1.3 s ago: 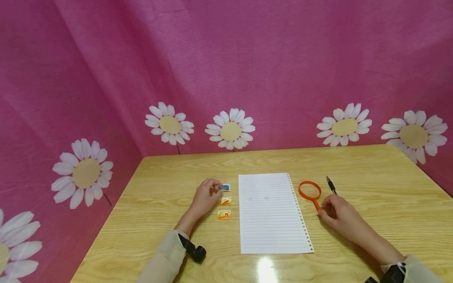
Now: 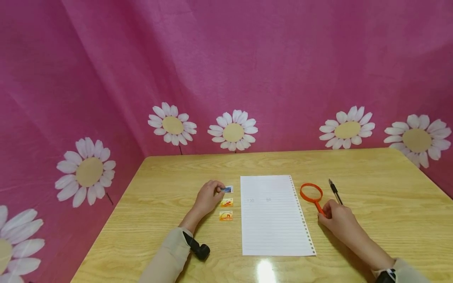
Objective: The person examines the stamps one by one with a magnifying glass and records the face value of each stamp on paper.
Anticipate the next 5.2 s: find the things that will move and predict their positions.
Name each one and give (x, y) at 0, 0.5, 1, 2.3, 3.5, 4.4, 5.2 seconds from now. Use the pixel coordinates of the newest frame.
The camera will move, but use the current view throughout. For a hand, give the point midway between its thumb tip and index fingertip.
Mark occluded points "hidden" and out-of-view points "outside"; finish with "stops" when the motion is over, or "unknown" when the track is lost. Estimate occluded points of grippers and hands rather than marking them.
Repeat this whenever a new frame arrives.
orange magnifying glass: (314, 199) (316, 198) (313, 193) (297, 191) (268, 191) (252, 192) (243, 191)
right hand: (320, 211) (322, 207) (322, 202) (309, 200) (281, 197) (265, 196) (257, 195)

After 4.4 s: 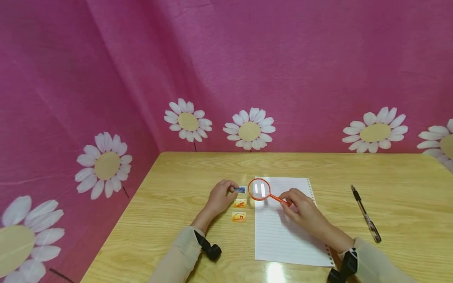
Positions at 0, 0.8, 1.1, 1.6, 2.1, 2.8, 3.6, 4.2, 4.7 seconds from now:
orange magnifying glass: (267, 194) (258, 192) (257, 193) (257, 194) (257, 194) (258, 193) (273, 194) (285, 195) (298, 195)
right hand: (281, 200) (273, 198) (271, 198) (271, 198) (271, 198) (273, 198) (287, 199) (299, 201) (312, 202)

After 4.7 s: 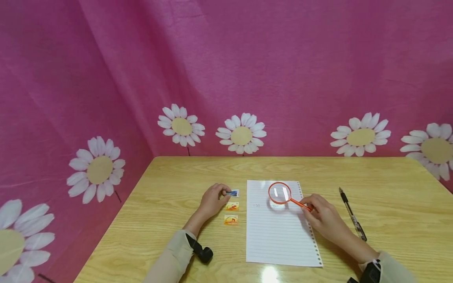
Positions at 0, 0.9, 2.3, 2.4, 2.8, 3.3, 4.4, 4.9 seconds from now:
orange magnifying glass: (288, 197) (312, 201) (326, 200) (327, 200) (328, 202) (328, 203) (324, 205) (324, 205)
right hand: (301, 204) (325, 209) (337, 209) (336, 208) (336, 208) (337, 211) (330, 221) (328, 217)

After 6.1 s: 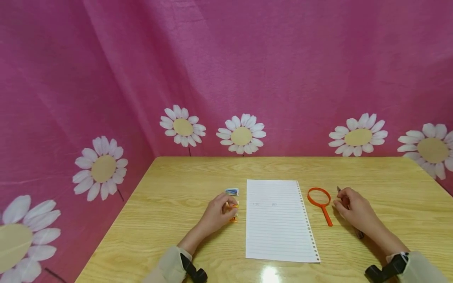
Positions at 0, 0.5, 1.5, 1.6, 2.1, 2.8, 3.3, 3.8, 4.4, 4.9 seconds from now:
black pen: (350, 212) (350, 212) (351, 213) (352, 212) (353, 211) (355, 211) (350, 209) (361, 197) (378, 186) (378, 190)
left hand: (239, 205) (245, 216) (255, 238) stops
right hand: (334, 198) (336, 194) (339, 192) (339, 191) (340, 191) (348, 194) (348, 193) (346, 189) (349, 188) (347, 192)

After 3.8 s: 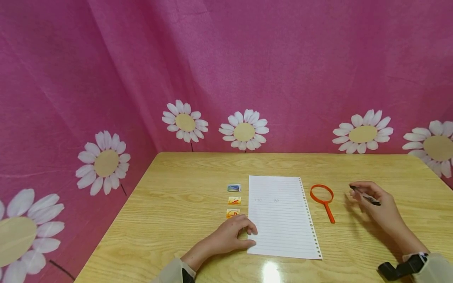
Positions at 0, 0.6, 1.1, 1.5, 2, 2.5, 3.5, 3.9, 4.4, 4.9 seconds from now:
black pen: (365, 195) (382, 184) (382, 188) (384, 192) (377, 193) (360, 192) (334, 188) (328, 189) (321, 190) (317, 191)
right hand: (349, 187) (352, 186) (350, 189) (350, 191) (344, 191) (330, 190) (309, 189) (304, 190) (300, 193) (298, 194)

